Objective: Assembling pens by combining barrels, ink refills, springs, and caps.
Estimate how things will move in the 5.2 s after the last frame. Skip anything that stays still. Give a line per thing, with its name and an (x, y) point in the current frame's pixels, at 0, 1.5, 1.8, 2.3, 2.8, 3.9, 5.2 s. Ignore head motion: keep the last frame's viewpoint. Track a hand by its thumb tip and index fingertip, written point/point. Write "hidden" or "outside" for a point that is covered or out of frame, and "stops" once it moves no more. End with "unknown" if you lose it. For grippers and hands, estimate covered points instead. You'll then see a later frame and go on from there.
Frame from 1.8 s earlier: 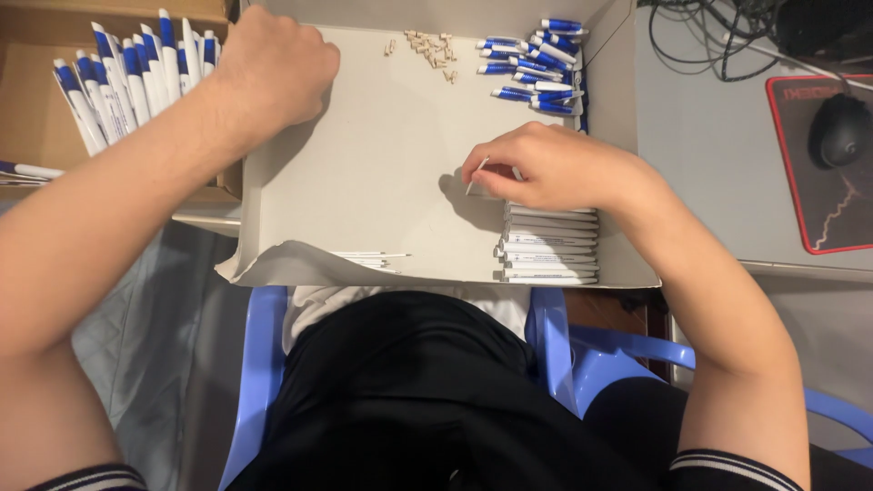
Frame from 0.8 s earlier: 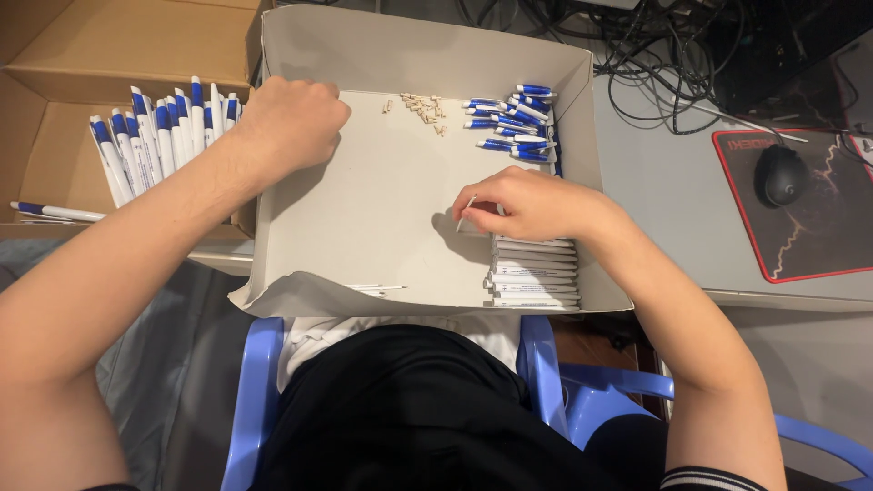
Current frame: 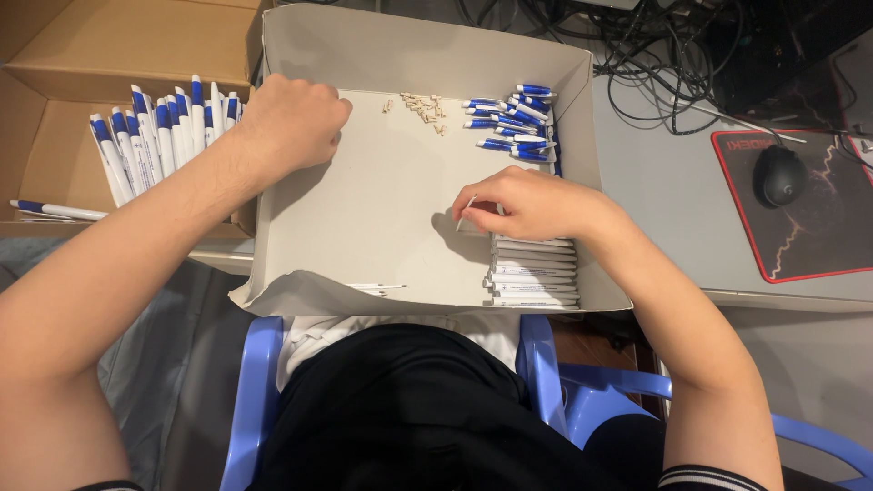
thin white ink refill: (465, 213) (482, 169) (488, 158) (484, 168) (488, 161) stops
small metal spring: hidden (447, 175) (447, 174) (455, 184) (454, 179) (460, 161) (462, 168)
left hand: (316, 128)/(314, 131) (432, 182)/(434, 183) (424, 181)/(428, 197) (439, 182)/(445, 183) (438, 173)/(437, 187) (465, 193)/(461, 154) (452, 185)/(456, 175)
right hand: (469, 213)/(456, 223) (472, 179)/(464, 181) (471, 173)/(462, 170) (474, 171)/(480, 190) (472, 172)/(462, 174) (470, 166)/(477, 181) (475, 170)/(470, 166)

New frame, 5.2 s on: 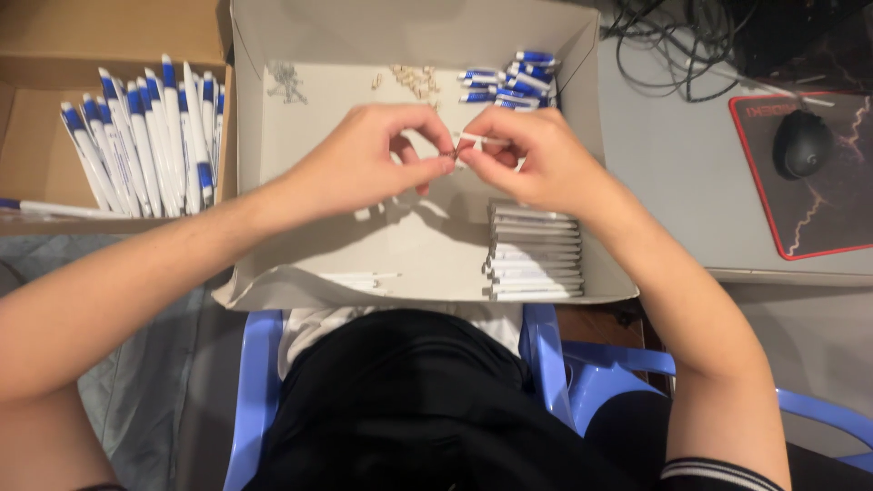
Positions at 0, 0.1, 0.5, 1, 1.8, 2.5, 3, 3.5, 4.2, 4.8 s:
thin white ink refill: (488, 140) (487, 143) (491, 137) (489, 137) (491, 132) (493, 131) (494, 132) (497, 130) (504, 127) (492, 135)
small metal spring: (454, 153) (453, 155) (452, 141) (457, 148) (457, 150) (454, 148) (459, 139) (455, 138) (462, 134) (463, 144)
left hand: (442, 173)/(447, 162) (445, 173)/(450, 162) (440, 158)/(450, 126) (441, 153)/(452, 142) (446, 156)/(455, 153) (433, 147)/(444, 147) (436, 143)/(445, 144) (430, 137)/(440, 141) (440, 125)/(453, 154) (464, 155)/(449, 154)
right hand: (470, 155)/(464, 150) (469, 155)/(464, 153) (471, 150)/(473, 149) (472, 144)/(470, 151) (469, 146)/(469, 147) (469, 147)/(468, 139) (476, 134)/(470, 150) (475, 131)/(473, 145) (471, 143)/(475, 138) (468, 148)/(483, 150)

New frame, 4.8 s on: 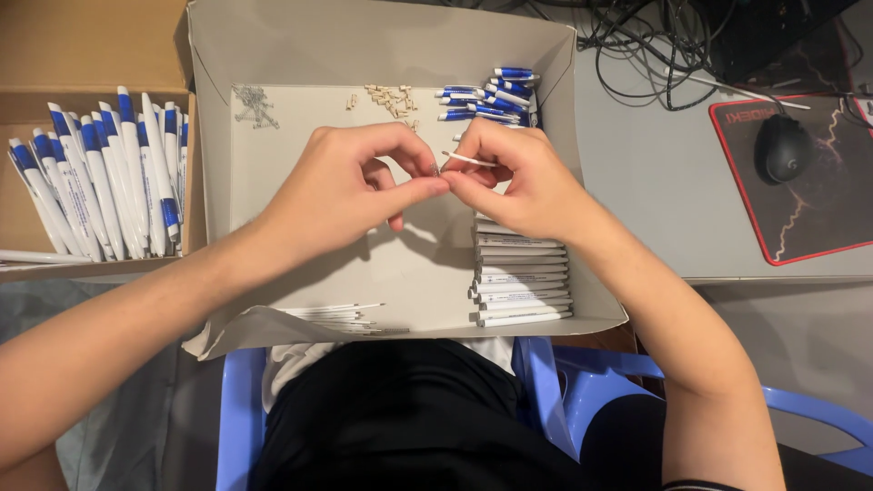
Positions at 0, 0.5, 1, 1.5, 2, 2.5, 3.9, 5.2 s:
thin white ink refill: (472, 161) (469, 166) (469, 158) (469, 155) (468, 160) (467, 165) (458, 176) (458, 172)
small metal spring: (442, 173) (433, 159) (436, 163) (436, 165) (432, 172) (433, 186) (422, 174) (421, 165)
left hand: (443, 186)/(427, 186) (424, 173)/(423, 185) (426, 177)/(433, 198) (437, 187)/(433, 195) (431, 189)/(425, 168) (428, 191)/(417, 190) (401, 185)/(407, 191) (418, 177)/(415, 170)
right hand: (448, 176)/(463, 177) (444, 172)/(445, 181) (444, 169)/(454, 168) (444, 171)/(458, 167) (442, 174)/(451, 180) (447, 170)/(449, 188) (440, 180)/(427, 181) (447, 171)/(438, 173)

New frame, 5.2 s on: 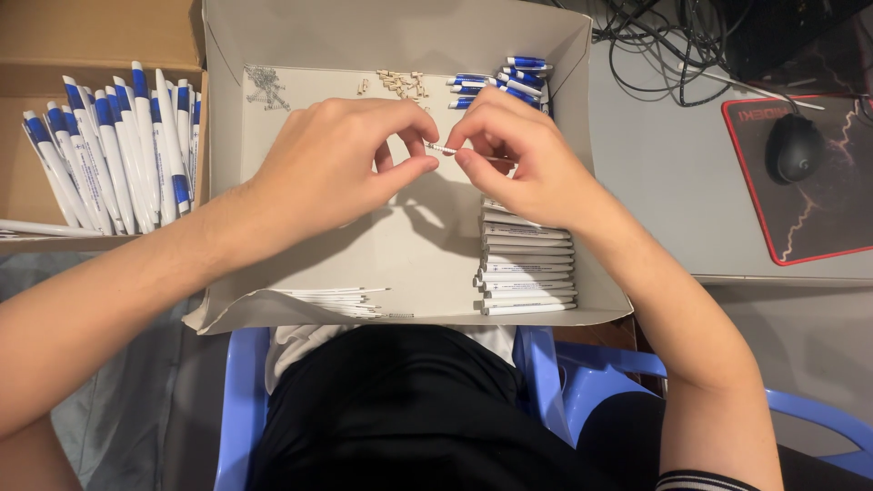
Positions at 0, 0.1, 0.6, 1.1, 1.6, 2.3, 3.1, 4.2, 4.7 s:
thin white ink refill: (471, 154) (474, 152) (460, 159) (418, 157) (386, 179) (390, 185) hidden hidden hidden
small metal spring: (434, 146) (439, 142) (444, 140) (450, 138) (422, 168) (425, 180) hidden hidden hidden
white pen barrel: hidden hidden hidden hidden (504, 206) (478, 180) (442, 177) (435, 196) (436, 194)
left hand: (430, 158)/(427, 151) (432, 168)/(428, 159) (458, 185)/(447, 180) (406, 171)/(413, 169) (374, 185)/(382, 185) (383, 189)/(387, 192) (368, 128)/(380, 89) (349, 93)/(353, 97) (349, 81)/(358, 85)
right hand: (460, 152)/(451, 154) (463, 150)/(456, 152) (465, 159)/(466, 148) (469, 186)/(460, 175) (510, 198)/(512, 209) (465, 190)/(462, 182) (442, 177)/(442, 164) (440, 198)/(430, 199) (441, 197)/(431, 196)

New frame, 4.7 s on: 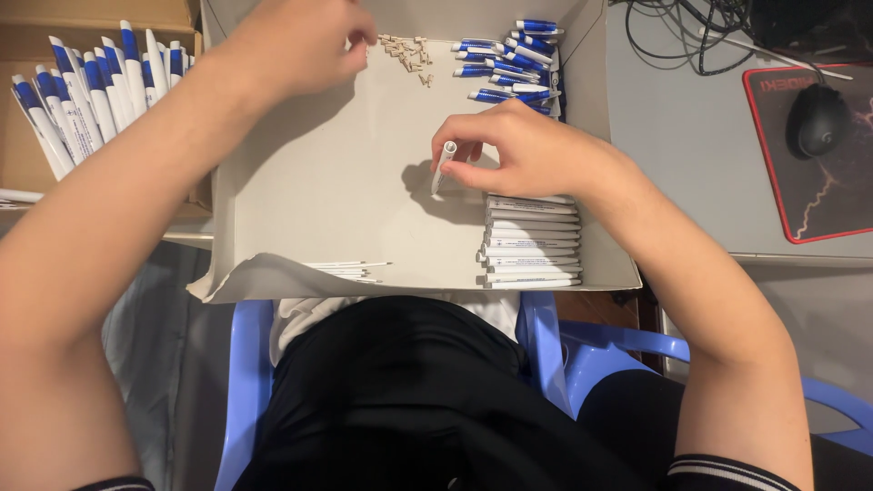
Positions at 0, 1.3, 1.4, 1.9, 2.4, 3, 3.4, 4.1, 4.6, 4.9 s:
small beige clicker piece: hidden (438, 124) (438, 123) (441, 142) stops
left hand: (351, 48)/(361, 52) (429, 125)/(442, 130) (431, 124)/(437, 126) (436, 136)/(435, 144) (438, 142)/(436, 146) (438, 143)/(435, 146) (435, 148)/(434, 150) (433, 147)/(437, 145) (437, 159)/(440, 147) (439, 159)/(442, 142)
right hand: (447, 169)/(437, 169) (439, 170)/(435, 171) (439, 170)/(435, 170) (437, 172)/(436, 172) (437, 173)/(436, 171) (437, 173)/(436, 173) (436, 173)/(440, 174) (442, 176)/(443, 174) (511, 78)/(504, 70) (515, 85)/(499, 95)

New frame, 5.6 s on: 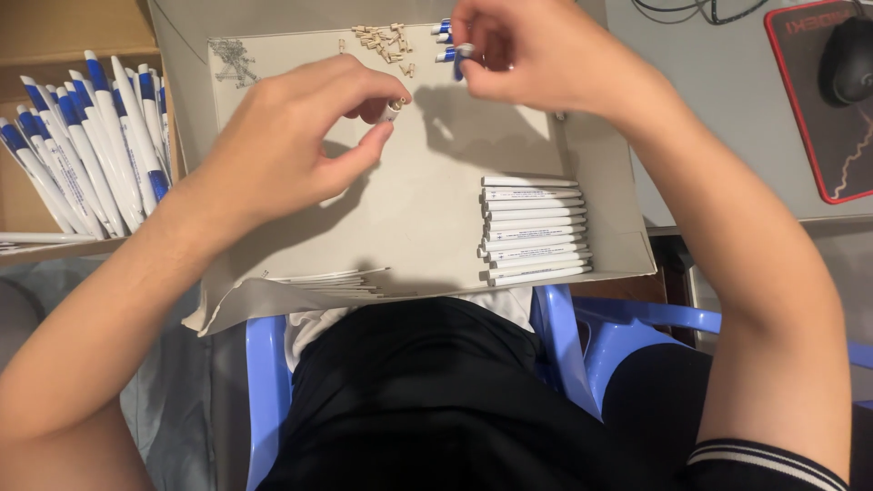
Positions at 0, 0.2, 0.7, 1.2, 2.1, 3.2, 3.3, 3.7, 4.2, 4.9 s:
white pen barrel: (374, 132) (353, 137) (377, 215) (378, 207) (378, 205) (381, 202) (382, 203) (383, 206) (383, 202) (391, 204)
small beige clicker piece: (396, 105) (385, 119) (426, 193) (426, 189) (426, 187) (426, 188) hidden hidden hidden hidden
blue and white pen cap: (461, 60) (471, 104) (466, 176) (459, 182) (460, 179) (456, 184) (454, 187) (451, 193) stops
left hand: (384, 123)/(401, 104) (368, 141)/(396, 112) (398, 216)/(409, 193) (399, 206)/(409, 187) (396, 202)/(409, 190) (401, 204)/(407, 192) (404, 207)/(406, 195) (408, 212)/(406, 198) (414, 215)/(408, 189) (420, 217)/(415, 202)
right hand: (474, 74)/(465, 55) (490, 113)/(479, 91) (483, 181)/(458, 168) (476, 189)/(452, 175) (478, 186)/(458, 178) (472, 192)/(452, 185) (471, 195)/(451, 186) (467, 201)/(445, 187) (468, 201)/(445, 192) (468, 197)/(454, 219)

